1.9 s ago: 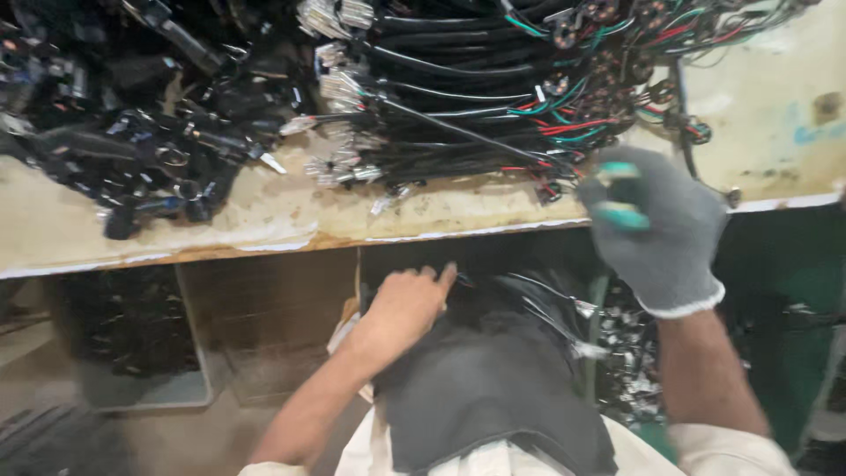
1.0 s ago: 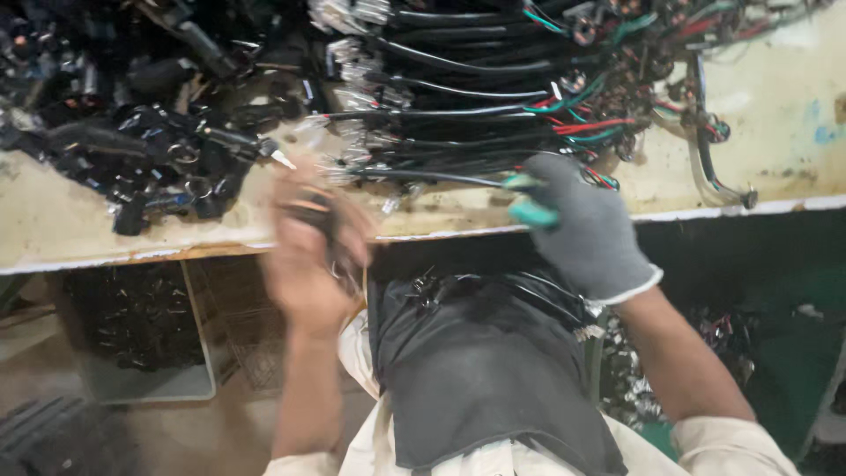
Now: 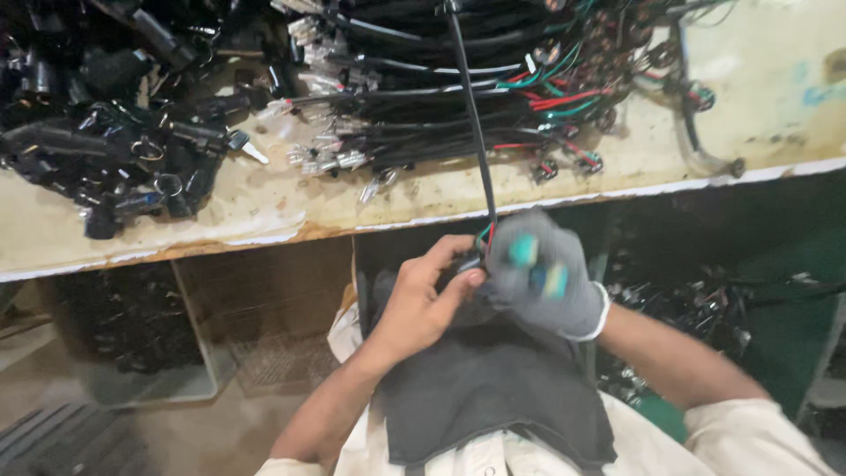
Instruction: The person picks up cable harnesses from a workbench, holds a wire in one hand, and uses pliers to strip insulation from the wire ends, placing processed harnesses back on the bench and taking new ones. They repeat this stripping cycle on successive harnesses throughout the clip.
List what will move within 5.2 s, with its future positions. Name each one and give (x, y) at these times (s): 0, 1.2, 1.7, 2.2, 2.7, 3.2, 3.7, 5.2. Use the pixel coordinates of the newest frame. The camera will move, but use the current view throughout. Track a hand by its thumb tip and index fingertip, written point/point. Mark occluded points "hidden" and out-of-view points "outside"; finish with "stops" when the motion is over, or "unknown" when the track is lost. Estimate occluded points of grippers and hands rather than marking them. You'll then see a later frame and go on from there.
teal-handled pliers: (531, 267) (648, 133) (535, 217) (641, 155) (565, 244) (581, 240) (585, 237) (559, 192)
black cable harness: (472, 116) (542, 252) (501, 256) (501, 256) hidden hidden hidden hidden
black ignition lock with key: (459, 270) (418, 274) (399, 281) (399, 281) (399, 281) (399, 281) (399, 281) hidden
black ignition lock with key: hidden hidden (252, 78) (348, 230) (485, 253) (490, 255) (497, 259) (486, 230)
black cable harness: hidden hidden hidden (461, 127) (443, 153) (445, 157) (453, 161) (441, 148)
black cable harness: hidden hidden (397, 118) (393, 162) stops
left hand: (475, 274)/(479, 253) (449, 298)/(465, 266) (278, 117)/(280, 93) (328, 235)/(347, 189) (497, 248)/(509, 234) (499, 245)/(512, 243) (512, 246)/(512, 253) (497, 226)/(507, 210)
right hand: (495, 276)/(495, 260) (684, 129)/(662, 103) (522, 212)/(530, 185) (572, 185)/(590, 159) (521, 272)/(521, 257) (532, 248)/(534, 240) (529, 245)/(536, 242) (534, 201)/(552, 174)

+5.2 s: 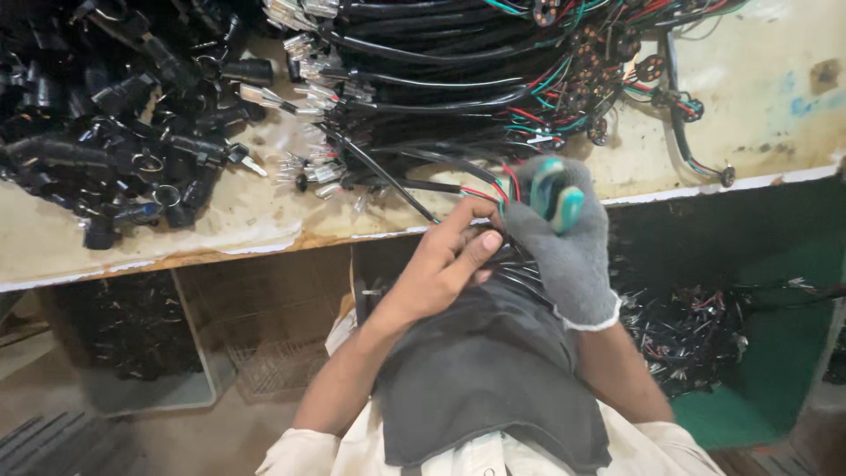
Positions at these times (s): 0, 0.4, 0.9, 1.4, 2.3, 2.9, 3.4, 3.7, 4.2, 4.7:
teal-handled pliers: (553, 201) (630, 172) (515, 244) (357, 257) (537, 208) (474, 227) (479, 319) (644, 258) (702, 245) (476, 223)
black ignition lock with key: (481, 238) (462, 252) (435, 295) hidden hidden hidden hidden hidden hidden hidden
black cable harness: (436, 157) (425, 151) (515, 286) hidden hidden hidden hidden hidden hidden hidden
black cable harness: (386, 178) (386, 178) (386, 178) (336, 240) hidden hidden hidden hidden hidden hidden
black ignition lock with key: (202, 149) (202, 149) (202, 149) (202, 149) (209, 227) (412, 266) (434, 274) (437, 274) (517, 321) hidden
black cable harness: hidden hidden hidden hidden (466, 94) (460, 118) (505, 142) (535, 153) (591, 187) hidden
left hand: (491, 234)/(502, 218) (462, 216)/(499, 211) (449, 320)/(458, 302) (402, 307)/(391, 286) (256, 218)/(215, 203) (413, 278)/(421, 253) (454, 273)/(462, 254) (464, 278)/(465, 253) (509, 342)/(523, 310) (338, 266)/(350, 239)
right hand: (528, 210)/(545, 182) (610, 162)/(613, 161) (473, 234)/(486, 193) (371, 257)/(382, 232) (563, 216)/(536, 172) (489, 229)/(481, 204) (471, 298)/(464, 285) (557, 261)/(554, 278) (638, 252)/(638, 245) (459, 220)/(469, 193)

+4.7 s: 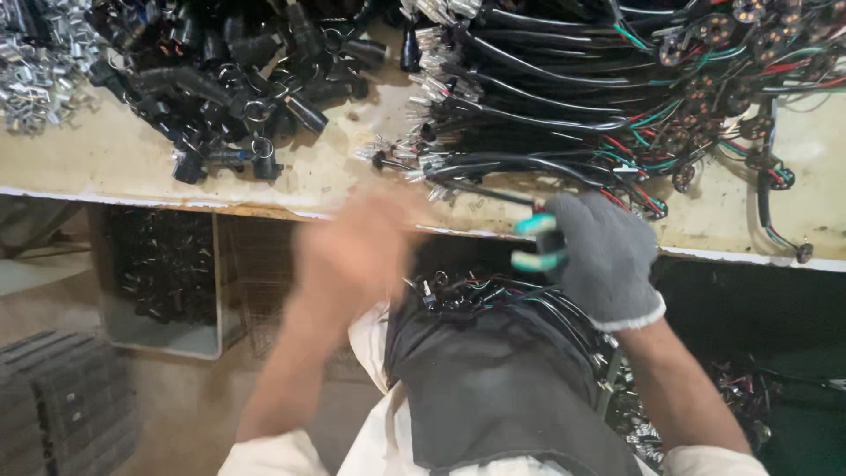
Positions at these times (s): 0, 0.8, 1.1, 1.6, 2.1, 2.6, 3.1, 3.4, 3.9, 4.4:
teal-handled pliers: (542, 243) (575, 326) (563, 297) (625, 196) (499, 148) (579, 201) (651, 245) (591, 314) (620, 219) (715, 319)
black cable harness: (482, 192) (473, 207) (470, 209) (470, 222) (587, 310) (587, 318) hidden hidden hidden hidden
black ignition lock with key: hidden (494, 277) (492, 286) (478, 316) (501, 294) (518, 300) hidden hidden hidden hidden
black ignition lock with key: hidden hidden hidden hidden hidden hidden (314, 88) (323, 130) (510, 290) (508, 294)
black cable harness: hidden hidden hidden hidden hidden hidden (538, 158) (518, 176) (509, 148) (449, 214)
left hand: (401, 252)/(421, 229) (499, 282)/(515, 262) (514, 296)/(515, 268) (515, 341)/(521, 290) (525, 331)/(547, 289) (551, 334)/(569, 312) (331, 117)/(323, 83) (336, 147)/(281, 114) (516, 304)/(532, 272) (526, 313)/(526, 281)
right hand: (525, 237)/(542, 213) (549, 274)/(544, 262) (547, 276)/(546, 268) (546, 209)/(556, 199) (492, 180)/(497, 159) (550, 197)/(549, 172) (664, 225)/(678, 204) (581, 265)/(601, 236) (572, 245)/(582, 219) (608, 299)/(601, 305)

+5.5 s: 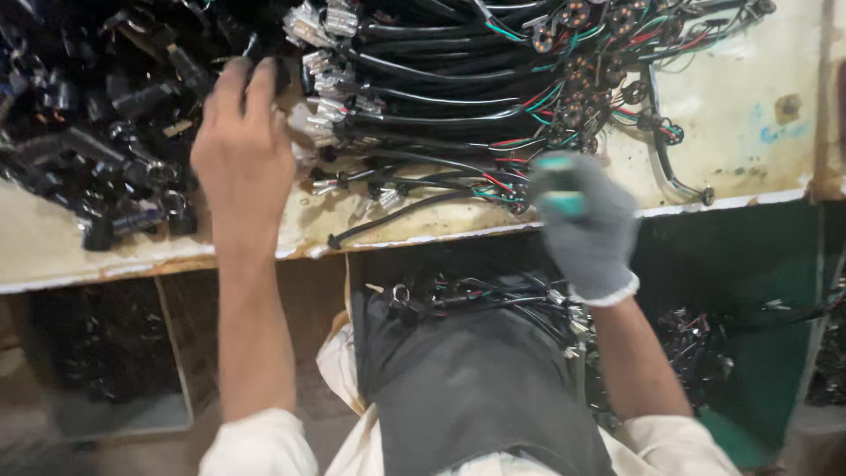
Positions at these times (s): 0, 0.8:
teal-handled pliers: (560, 188) (479, 238)
black ignition lock with key: (258, 73) (272, 153)
black cable harness: (416, 206) (417, 233)
left hand: (272, 119)/(268, 75) (299, 151)/(259, 146)
right hand: (530, 184)/(542, 165) (486, 240)/(497, 217)

